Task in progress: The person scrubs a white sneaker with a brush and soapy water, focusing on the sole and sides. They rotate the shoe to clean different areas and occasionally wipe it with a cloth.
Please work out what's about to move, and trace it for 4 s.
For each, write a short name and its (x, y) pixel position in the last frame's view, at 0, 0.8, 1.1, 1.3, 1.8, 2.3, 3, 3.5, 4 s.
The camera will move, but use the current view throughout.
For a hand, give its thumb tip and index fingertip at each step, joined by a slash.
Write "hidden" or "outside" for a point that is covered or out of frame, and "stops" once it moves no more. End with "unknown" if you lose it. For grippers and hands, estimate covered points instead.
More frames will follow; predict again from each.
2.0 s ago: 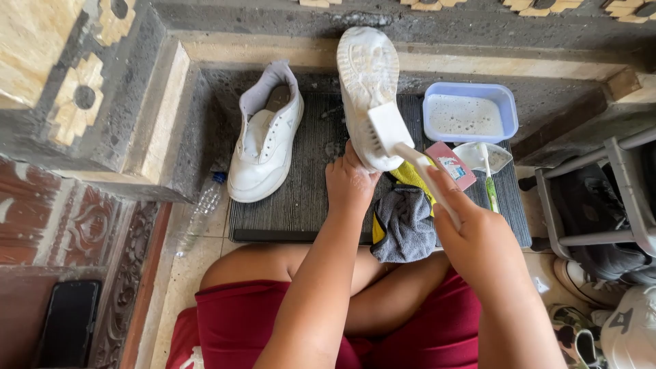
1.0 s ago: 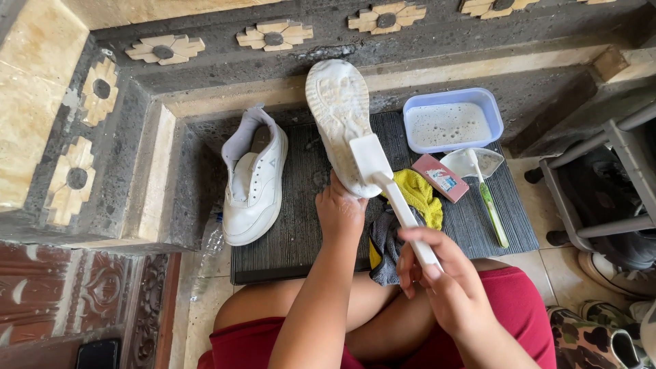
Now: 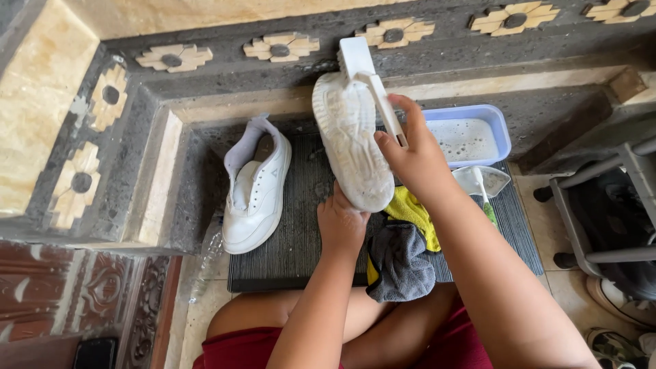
white sneaker: (352, 141) (344, 143) (341, 138) (338, 142) (342, 145) (336, 143) (335, 147) (333, 140) (333, 145)
white long-handled scrub brush: (377, 88) (388, 245) (369, 221) (359, 192) (304, 104) (350, 183) (340, 139) (361, 220) (339, 109)
left hand: (371, 200)/(337, 183) (347, 198)/(328, 184) (361, 198)/(327, 185) (358, 199)/(325, 186) (359, 203)/(327, 188) (357, 201)/(324, 187) (353, 203)/(321, 188) stops
right hand: (383, 135)/(391, 103) (406, 330)/(416, 273) (404, 304)/(399, 264) (398, 259)/(392, 229) (327, 137)/(321, 116) (392, 239)/(375, 217) (367, 195)/(366, 168) (387, 302)/(383, 266) (354, 165)/(359, 133)

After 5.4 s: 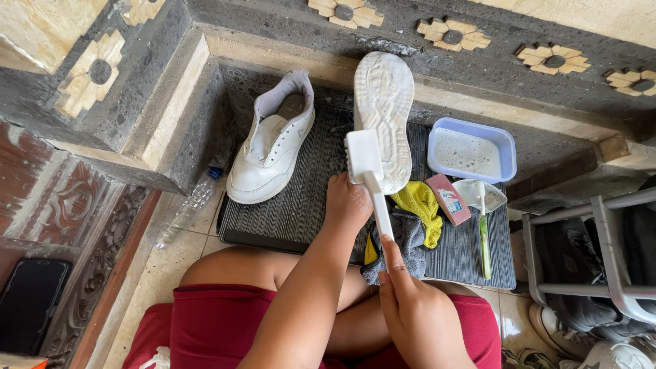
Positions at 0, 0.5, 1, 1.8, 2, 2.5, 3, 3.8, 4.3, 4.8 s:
white sneaker: (382, 121) (382, 118) (379, 116) (385, 117) (386, 118) (394, 114) (418, 108) (388, 87) (405, 90) (405, 90)
white long-handled scrub brush: (377, 198) (414, 201) (408, 194) (454, 183) (465, 194) (499, 186) (521, 203) (507, 208) (524, 197) (479, 170)
left hand: (365, 186)/(366, 186) (381, 184)/(358, 159) (381, 183)/(357, 159) (383, 179)/(355, 154) (377, 184)/(358, 154) (371, 178)/(359, 164) (397, 170)/(381, 160) (346, 152)/(354, 159) (405, 184)/(413, 159) (452, 207)/(452, 182)
right hand: (383, 280)/(388, 239) (450, 275)/(443, 246) (440, 265)/(436, 235) (477, 252)/(480, 222) (493, 255)/(481, 226) (525, 263)/(504, 236) (552, 280)/(524, 240) (538, 281)/(514, 245) (534, 262)/(524, 230) (476, 208)/(483, 189)

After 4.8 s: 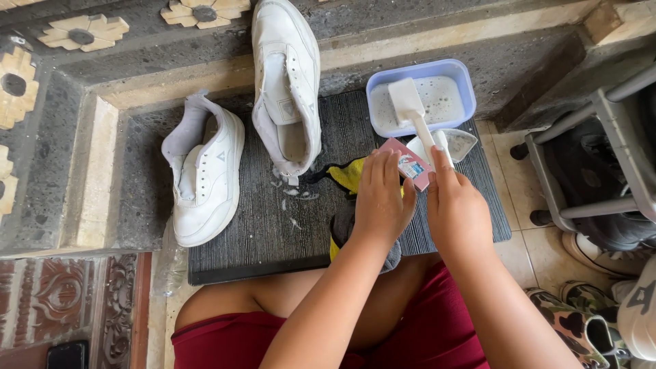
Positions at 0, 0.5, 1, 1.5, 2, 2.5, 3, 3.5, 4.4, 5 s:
white sneaker: (287, 88) (287, 88) (287, 88) (298, 97) (289, 96) (278, 102) (281, 101) (287, 100) (274, 106) (252, 121)
white long-handled scrub brush: (422, 131) (441, 118) (369, 97) (359, 184) (345, 197) (323, 134) (306, 134) (359, 200) (314, 216) (323, 223)
left hand: (409, 180)/(399, 153) (406, 176)/(403, 154) (327, 165)/(257, 141) (311, 177)/(283, 151) (312, 177)/(301, 166) (302, 179)/(293, 169) (301, 177)/(294, 169) (306, 173)/(296, 154) (271, 180)/(292, 182) (237, 178)/(272, 160)
right hand: (431, 175)/(435, 149) (465, 171)/(458, 150) (406, 159)/(400, 130) (371, 262)/(377, 227) (352, 275)/(357, 238) (335, 220)/(338, 174) (336, 208)/(329, 164) (358, 275)/(371, 234) (355, 280)/(339, 252) (390, 248)/(360, 243)

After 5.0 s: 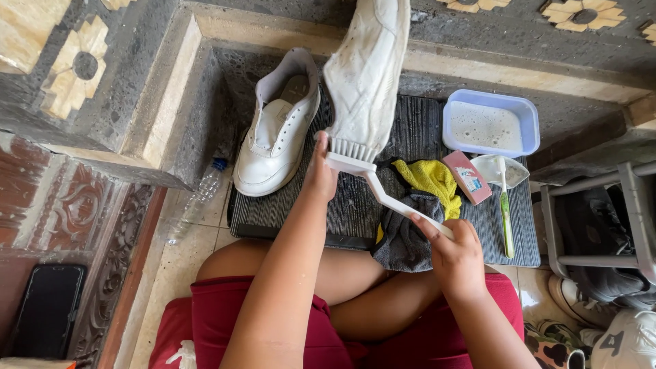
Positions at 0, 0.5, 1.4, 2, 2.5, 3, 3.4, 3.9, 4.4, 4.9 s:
white sneaker: (367, 76) (359, 77) (388, 72) (401, 62) (392, 71) (401, 76) stops
white long-handled scrub brush: (381, 195) (382, 196) (537, 182) (532, 191) (537, 187) (536, 176) (531, 150) (496, 136) (510, 139) (492, 88)
left hand: (321, 127)/(346, 124) (317, 132)/(343, 129) (363, 135)/(355, 131) (405, 116)/(343, 115) (405, 145)/(368, 115) (418, 159)/(392, 112) (493, 160)/(481, 132) (486, 163)/(476, 133) (495, 163)/(478, 131) (410, 143)/(386, 109)
right hand: (440, 232)/(417, 220) (446, 228)/(422, 218) (524, 253)/(545, 230) (521, 257)/(543, 236) (525, 252)/(547, 230) (533, 236)/(549, 215) (525, 208)/(530, 185) (510, 184)/(505, 166) (519, 193)/(521, 174) (503, 165)/(495, 137)

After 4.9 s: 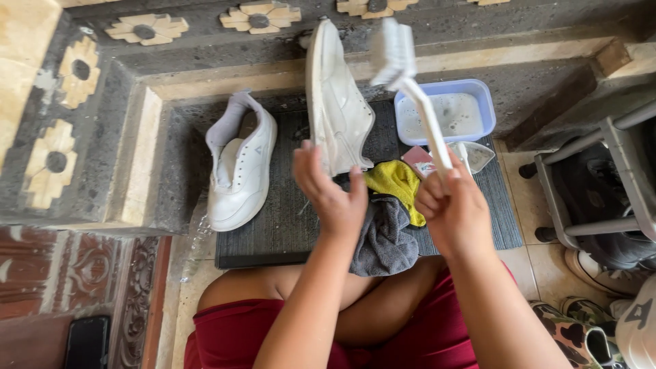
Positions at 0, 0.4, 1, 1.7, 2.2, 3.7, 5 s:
white long-handled scrub brush: (419, 98) (352, 152) (352, 145) (345, 167) (365, 95) (380, 118) (387, 134)
left hand: (355, 168)/(317, 145) (354, 182)/(313, 155) (343, 170)/(313, 149) (339, 168)/(321, 149) (338, 169)/(320, 149) (337, 166)/(318, 148) (337, 166)/(333, 138)
right hand: (448, 175)/(438, 145) (353, 228)/(360, 186) (352, 227)/(359, 181) (351, 240)/(353, 202) (363, 167)/(376, 126) (374, 183)/(388, 146) (384, 196)/(396, 157)

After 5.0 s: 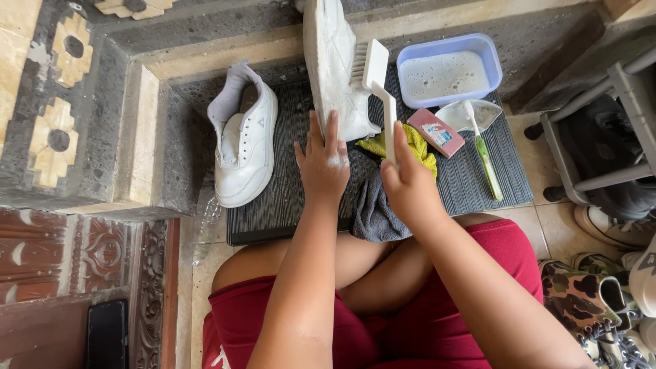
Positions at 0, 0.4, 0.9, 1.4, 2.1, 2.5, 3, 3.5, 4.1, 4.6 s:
white sneaker: (335, 68) (338, 67) (328, 66) (305, 61) (303, 71) (327, 70) (303, 74) stops
white long-handled scrub brush: (388, 103) (370, 178) (369, 170) (355, 171) (376, 178) (438, 145) (470, 121) (433, 108) (410, 108) (421, 106)
left hand: (339, 142)/(333, 111) (349, 143)/(332, 114) (337, 147)/(315, 125) (328, 150)/(322, 142) (315, 146)/(278, 119) (330, 138)/(315, 115) (432, 136)/(420, 101) (432, 143)/(421, 117) (428, 144)/(415, 116) (409, 131)/(403, 117)
right hand: (389, 166)/(399, 126) (377, 249)/(383, 207) (388, 240)/(391, 202) (409, 207)/(396, 187) (431, 214)/(418, 195) (455, 204)/(465, 179) (469, 188)/(479, 164) (439, 171)/(453, 142) (413, 154)/(441, 120) (434, 162)/(453, 141)

